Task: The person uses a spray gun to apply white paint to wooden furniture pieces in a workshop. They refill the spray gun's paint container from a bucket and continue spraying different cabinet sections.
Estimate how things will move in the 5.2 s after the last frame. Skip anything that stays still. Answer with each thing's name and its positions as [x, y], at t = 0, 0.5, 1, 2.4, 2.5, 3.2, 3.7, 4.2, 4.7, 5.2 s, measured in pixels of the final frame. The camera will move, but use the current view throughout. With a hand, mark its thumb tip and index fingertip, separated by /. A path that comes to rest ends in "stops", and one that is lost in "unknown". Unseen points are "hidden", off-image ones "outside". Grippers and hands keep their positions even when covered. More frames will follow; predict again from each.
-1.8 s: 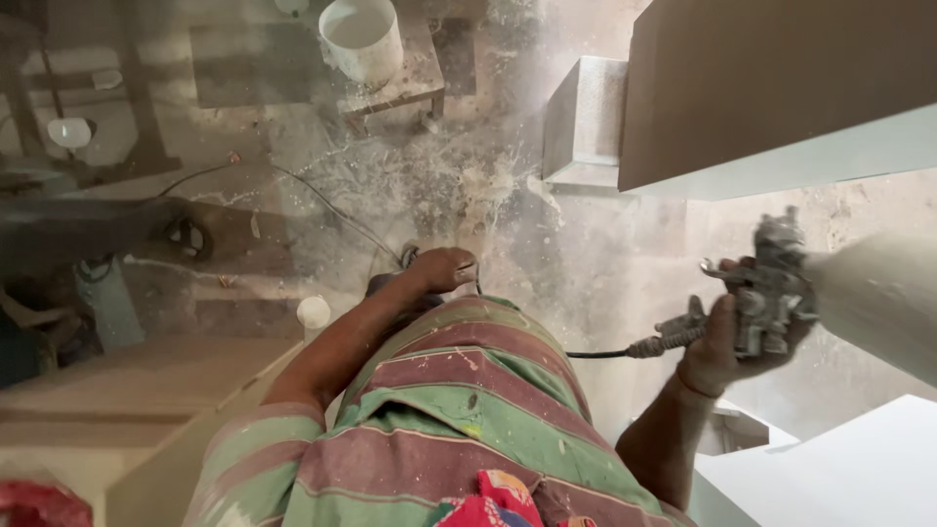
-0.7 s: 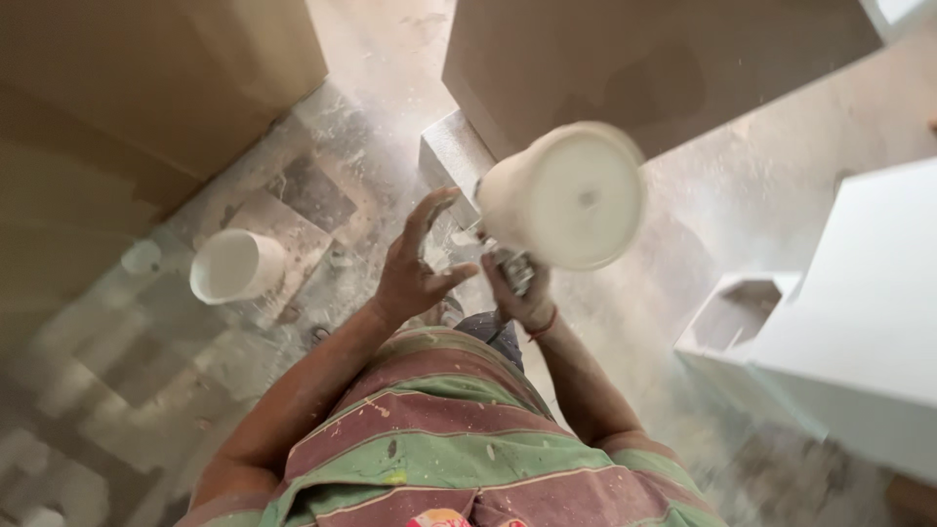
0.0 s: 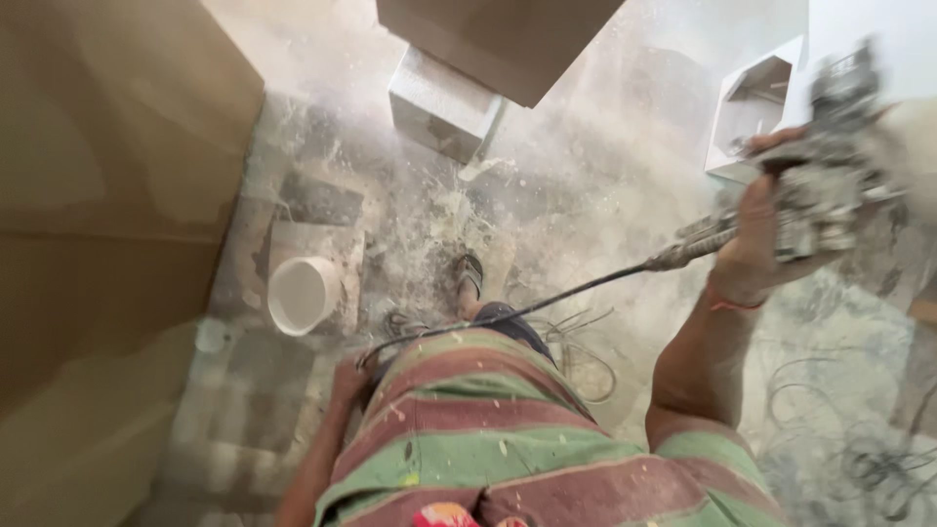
spray gun with white paint cup: [864, 183] [654, 207] [605, 213] [512, 276] [510, 276] [504, 282] [462, 247] [456, 233] [486, 272] [503, 303]
dark air hose: [512, 313] [454, 365] [438, 373] [377, 383] [372, 373] [353, 363] [346, 365] [341, 356] [342, 359] [347, 368]
left hand: [381, 347]/[379, 346] [333, 383]/[342, 412] [328, 395]/[337, 424] [277, 432]/[272, 429] [275, 427]/[274, 422] [272, 418]/[256, 420] [268, 426]/[253, 421] [266, 420]/[252, 415] stops
right hand: [760, 184]/[877, 179] [588, 241]/[608, 231] [555, 253]/[577, 235] [465, 270]/[484, 264] [466, 268]/[485, 263] [468, 271]/[488, 270] [423, 249]/[430, 244] [417, 236]/[424, 231] [450, 263]/[469, 263] [471, 284]/[490, 286]

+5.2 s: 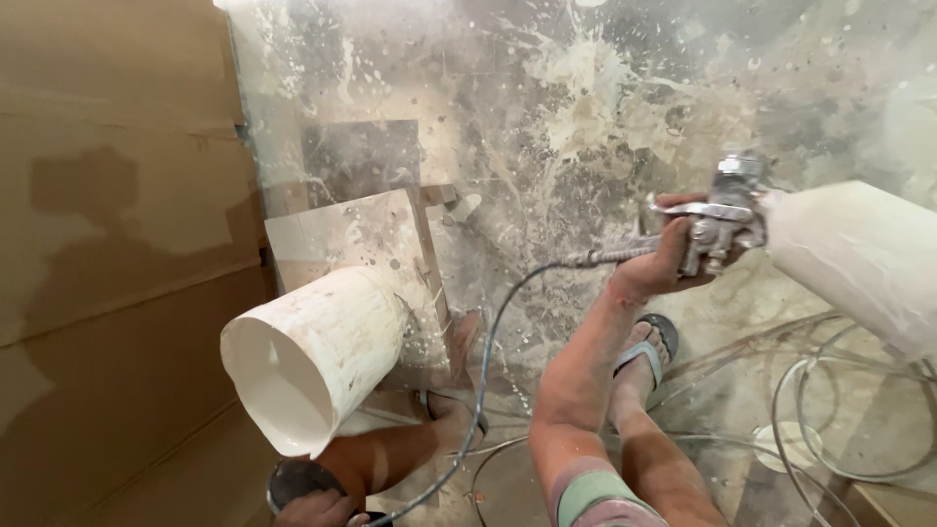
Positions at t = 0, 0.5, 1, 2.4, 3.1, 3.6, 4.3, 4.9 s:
spray gun with white paint cup: [802, 242] [637, 121] [728, 57] hidden hidden hidden hidden hidden
dark air hose: [480, 395] [491, 419] [542, 463] outside outside outside outside outside
left hand: [365, 510]/[349, 498] outside outside outside outside outside outside outside
right hand: [684, 213]/[742, 203] [520, 177]/[544, 158] [580, 161]/[626, 127] unknown

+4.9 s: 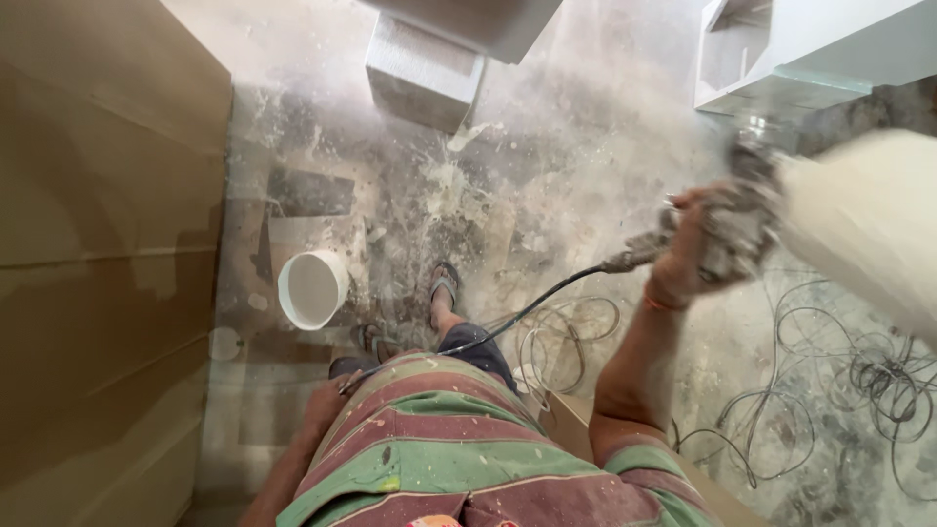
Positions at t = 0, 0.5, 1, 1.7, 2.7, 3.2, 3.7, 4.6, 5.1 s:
spray gun with white paint cup: [813, 220] [584, 127] [777, 191] [603, 117] [837, 195] [565, 97] [707, 118] [549, 86] [652, 92]
dark air hose: [483, 338] [476, 349] [477, 347] [472, 345] [482, 321] [467, 339] [476, 334] [457, 337] [464, 330]
left hand: [365, 372]/[359, 380] [341, 405]/[330, 425] [347, 381]/[343, 393] [345, 403]/[336, 415] [370, 379]/[365, 382] [343, 406]/[341, 422] [343, 390]/[341, 403] [336, 413]/[333, 424] [332, 393]/[332, 402]
right hand: [705, 196]/[751, 187] [541, 173]/[561, 149] [662, 198]/[704, 185] [548, 164]/[562, 151] [708, 170]/[762, 157] [520, 150]/[532, 129] [602, 157]/[633, 134] [506, 139]/[516, 119] [562, 143]/[588, 119]

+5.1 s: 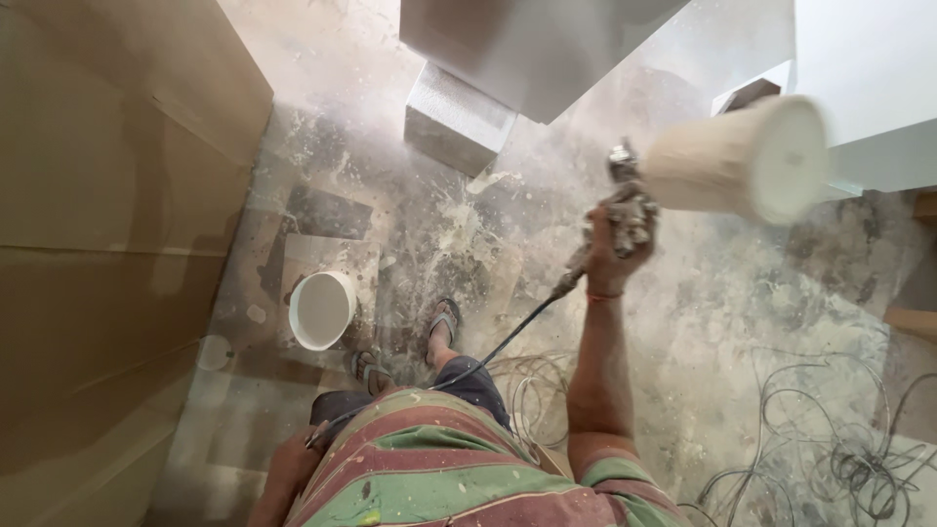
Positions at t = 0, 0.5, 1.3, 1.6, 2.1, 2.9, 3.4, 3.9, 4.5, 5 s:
spray gun with white paint cup: [688, 176] [793, 197] [610, 128] [760, 163] [652, 122] [669, 128] [777, 137] [535, 105] [708, 94] [652, 83]
dark air hose: [468, 372] [478, 349] [468, 355] [470, 349] [460, 355] [467, 353] [473, 337] [455, 351] [466, 339] [459, 348]
left hand: [330, 421]/[327, 430] [351, 412]/[352, 397] [324, 422]/[321, 429] [340, 406]/[336, 406] [337, 413]/[334, 419] [331, 420]/[327, 428] [354, 397]/[349, 402] [335, 437]/[328, 451] [341, 410]/[339, 414] [343, 412]/[340, 416]
right hand: [599, 208]/[626, 190] [688, 189]/[721, 177] [550, 187]/[567, 167] [649, 180]/[690, 158] [572, 157]/[596, 143] [581, 175]/[610, 156] [655, 146]/[698, 130] [498, 159]/[510, 136] [607, 134]/[645, 112] [561, 125]/[588, 103]

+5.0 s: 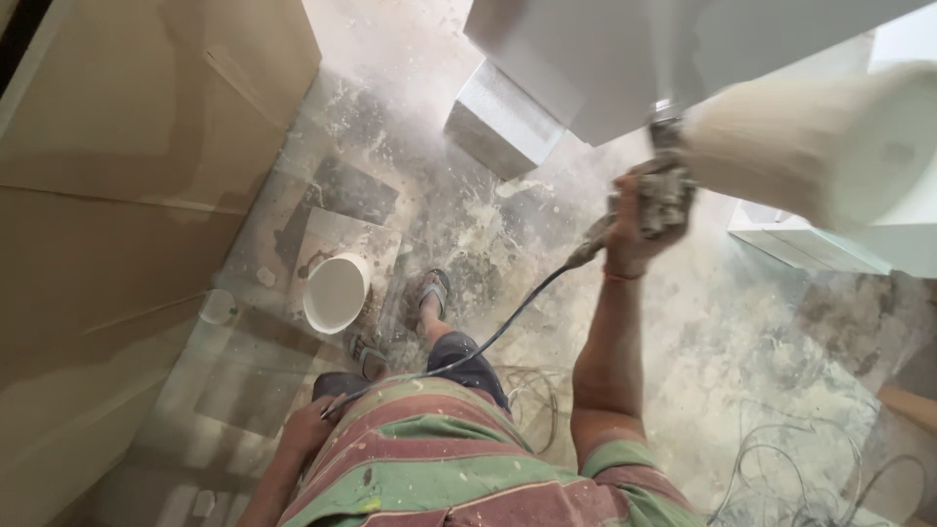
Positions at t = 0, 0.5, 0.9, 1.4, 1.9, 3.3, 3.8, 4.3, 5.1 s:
spray gun with white paint cup: [739, 154] [575, 112] [738, 138] [784, 133] [567, 98] [562, 89] [655, 92] [839, 129] [532, 83]
dark air hose: [468, 357] [462, 360] [472, 353] [474, 343] [462, 357] [448, 355] [461, 353] [474, 319] [450, 350]
left hand: [345, 401]/[341, 404] [339, 424]/[332, 430] [341, 406]/[335, 412] [357, 407]/[349, 403] [337, 429]/[332, 433] [337, 435]/[332, 438] [338, 413]/[331, 424] [362, 403]/[356, 393] [342, 436]/[340, 442]
right hand: [631, 173]/[666, 158] [529, 162]/[543, 139] [627, 174]/[658, 158] [665, 144]/[711, 127] [523, 151]/[540, 126] [518, 142]/[541, 111] [569, 150]/[597, 128] [709, 124]/[783, 104] [497, 137]/[518, 109]

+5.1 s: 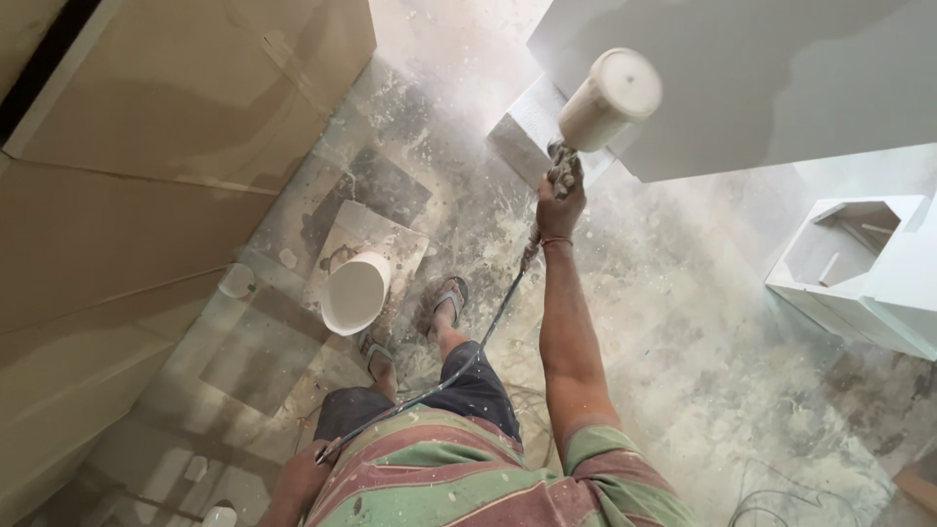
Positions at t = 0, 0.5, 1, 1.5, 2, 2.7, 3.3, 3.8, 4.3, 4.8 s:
spray gun with white paint cup: [593, 117] [617, 230] [771, 468] outside [694, 428] [588, 404] [718, 487] [680, 470] [650, 446] [681, 481]
dark air hose: [461, 369] [483, 405] [530, 457] [645, 523] [546, 465] [555, 506] outside outside [554, 514] outside
left hand: [341, 440]/[338, 445] [334, 423]/[324, 419] [387, 419]/[388, 389] [529, 429]/[524, 409] [692, 479]/[688, 417] [613, 404]/[613, 350] [711, 485]/[697, 405] [677, 458]/[654, 388] [636, 441]/[620, 384] [679, 482]/[649, 407]
right hand: [546, 167]/[573, 141] [548, 281]/[577, 256] [645, 453]/[687, 434] outside [646, 458]/[657, 448] outside outside/[758, 480] [690, 521]/[728, 462] [672, 506]/[701, 444] outside/[741, 512]

